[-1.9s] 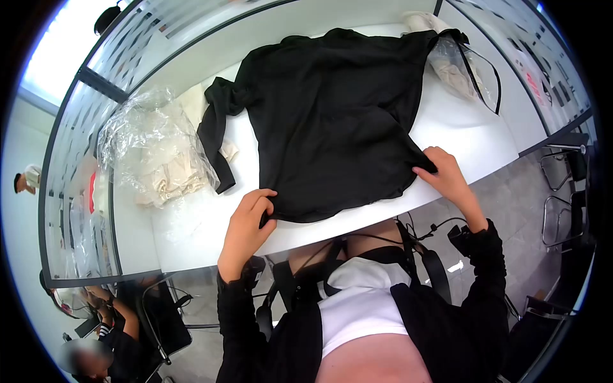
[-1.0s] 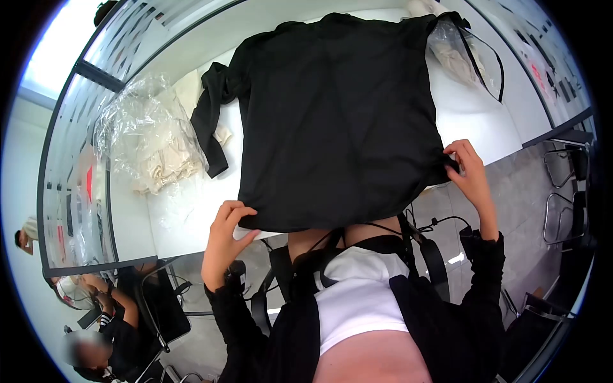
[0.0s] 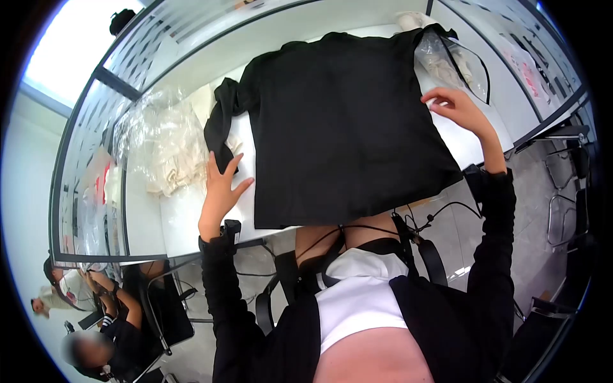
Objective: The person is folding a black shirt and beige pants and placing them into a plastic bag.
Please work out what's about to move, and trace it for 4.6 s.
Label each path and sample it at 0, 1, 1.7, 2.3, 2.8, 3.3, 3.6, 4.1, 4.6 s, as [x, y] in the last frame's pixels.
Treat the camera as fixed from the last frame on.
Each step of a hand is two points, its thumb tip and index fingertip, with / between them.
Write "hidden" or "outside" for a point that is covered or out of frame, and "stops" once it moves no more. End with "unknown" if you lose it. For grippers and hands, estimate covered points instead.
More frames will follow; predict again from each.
black long-sleeved shirt: [339, 128] [340, 125] [342, 125] [340, 113] [343, 130] stops
left hand: [249, 181]/[239, 156] [238, 186]/[225, 163] [238, 185]/[227, 162] [237, 185]/[227, 161] [246, 185]/[231, 160] [266, 154]/[263, 124] [268, 111]/[261, 87] [252, 116]/[237, 102] [293, 102]/[287, 81]
right hand: [433, 108]/[426, 101] [441, 41]/[434, 35] [519, 12]/[514, 7] unknown

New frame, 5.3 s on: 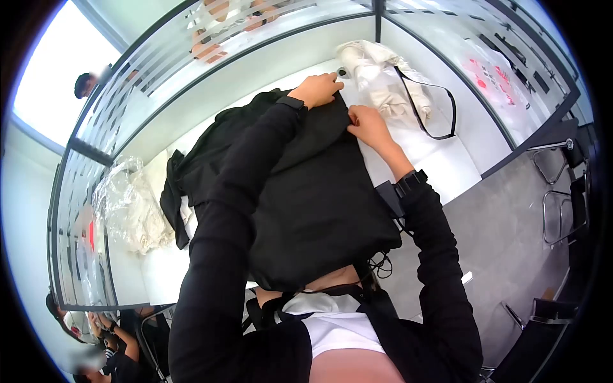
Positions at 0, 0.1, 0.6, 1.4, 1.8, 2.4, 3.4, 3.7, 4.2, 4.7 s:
black long-sleeved shirt: [295, 187] [296, 185] [300, 182] [300, 183] [301, 183] [293, 180] [268, 187] [267, 190] [256, 195] [250, 198]
left hand: [332, 95]/[337, 87] [329, 84]/[331, 81] [327, 77]/[332, 73] [327, 76]/[323, 75] [331, 75]/[326, 72] [256, 102]/[256, 100] [193, 166]/[188, 166] [154, 143]/[155, 141] [115, 158]/[118, 151] [99, 191]/[97, 194]
right hand: [350, 126]/[355, 121] [352, 126]/[355, 119] [355, 127]/[349, 121] [346, 134]/[337, 131] [346, 137]/[339, 135] [334, 127]/[332, 113] [342, 140]/[328, 109] [339, 141]/[328, 110] [345, 141]/[327, 115] [342, 148]/[328, 118]

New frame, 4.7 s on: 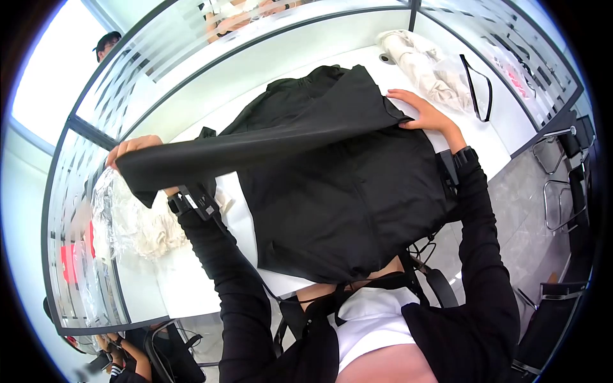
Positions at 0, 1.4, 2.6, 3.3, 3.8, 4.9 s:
left hand: [112, 165]/[109, 169] [277, 137]/[279, 136] [313, 167]/[326, 148] [307, 151]/[308, 150] [259, 140]/[260, 135] [160, 218]/[170, 220]

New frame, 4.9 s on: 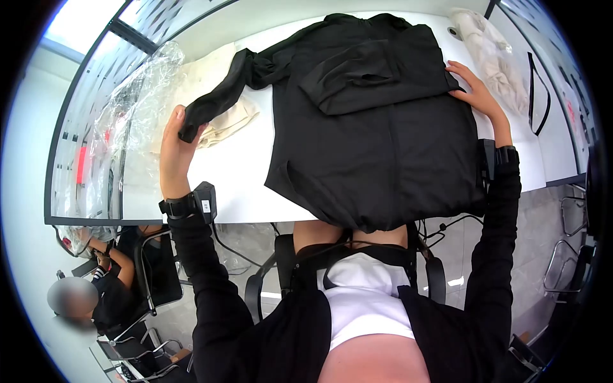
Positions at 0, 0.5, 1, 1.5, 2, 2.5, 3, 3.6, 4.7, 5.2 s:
black long-sleeved shirt: [369, 115] [375, 117] [378, 117] [380, 117] [377, 116] [367, 117] [379, 122] stops
left hand: [178, 110]/[188, 113] [177, 97]/[186, 100] unknown

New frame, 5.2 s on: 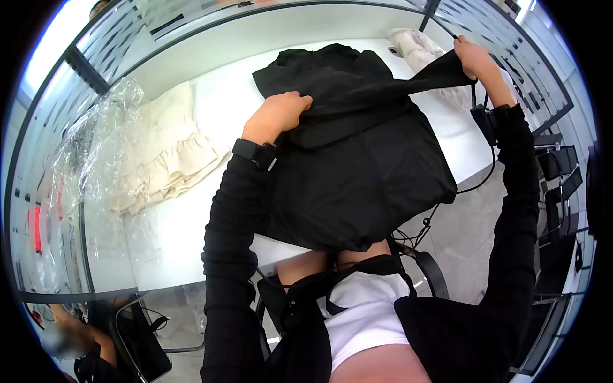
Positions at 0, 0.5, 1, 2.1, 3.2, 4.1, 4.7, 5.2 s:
black long-sleeved shirt: [345, 144] [348, 143] [346, 142] [346, 141] [357, 143] [348, 142] [335, 140] [344, 127]
left hand: [294, 115]/[302, 109] [262, 100]/[266, 97] [278, 131]/[275, 127] [265, 101]/[256, 84] [272, 153]/[276, 142] [247, 116]/[234, 93] [246, 88]/[241, 80] [284, 198]/[292, 168]
right hand: [471, 64]/[460, 45] [441, 41]/[426, 13] [444, 87]/[440, 77] [431, 66]/[426, 53] [391, 82]/[380, 63] [397, 80]/[397, 68] [368, 78]/[354, 57] [365, 62]/[361, 46]

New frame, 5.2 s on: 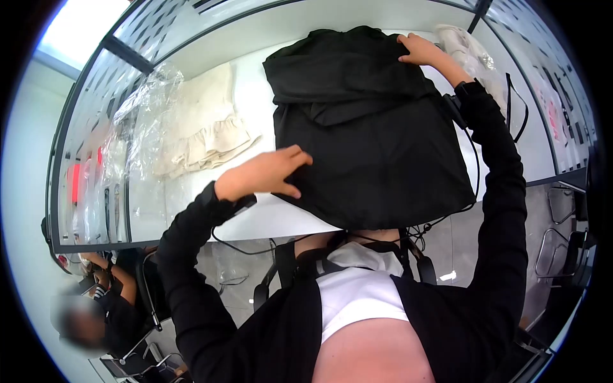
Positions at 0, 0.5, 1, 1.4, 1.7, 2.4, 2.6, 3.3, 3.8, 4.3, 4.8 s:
black long-sleeved shirt: [366, 126] [360, 124] [358, 122] [358, 127] [332, 71] [334, 89] [338, 87] [366, 117] [366, 116] [364, 119] [358, 126]
left hand: [295, 187]/[306, 162] [281, 193]/[291, 182] [304, 71]/[292, 50] [295, 60]/[290, 49] [256, 55]/[257, 40] [265, 97]/[264, 98] [273, 100]/[278, 86] [374, 84]/[353, 51] [328, 111]/[310, 104] [339, 117]/[330, 111] [333, 117]/[330, 108]
right hand: [402, 59]/[400, 41] [417, 77]/[412, 57] [400, 68]/[390, 38] [393, 58]/[388, 49] [392, 31]/[383, 13] [376, 94]/[366, 65] [367, 107]/[361, 86] [406, 86]/[398, 88] [408, 93]/[404, 99] [392, 115]/[378, 93] [383, 128]/[377, 110]

